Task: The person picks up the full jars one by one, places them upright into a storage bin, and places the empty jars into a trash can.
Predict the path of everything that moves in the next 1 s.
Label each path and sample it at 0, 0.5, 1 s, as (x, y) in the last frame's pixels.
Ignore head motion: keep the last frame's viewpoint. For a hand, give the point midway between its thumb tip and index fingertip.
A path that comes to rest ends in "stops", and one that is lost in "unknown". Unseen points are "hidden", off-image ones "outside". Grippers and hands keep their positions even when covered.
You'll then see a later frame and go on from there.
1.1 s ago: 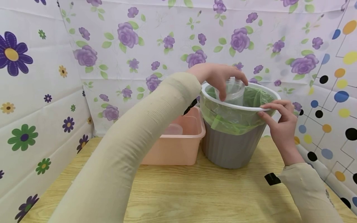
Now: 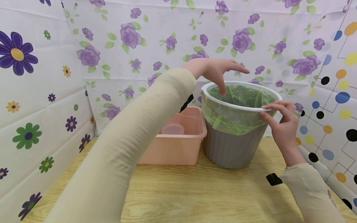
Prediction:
left hand: (234, 84) (223, 84) (202, 83)

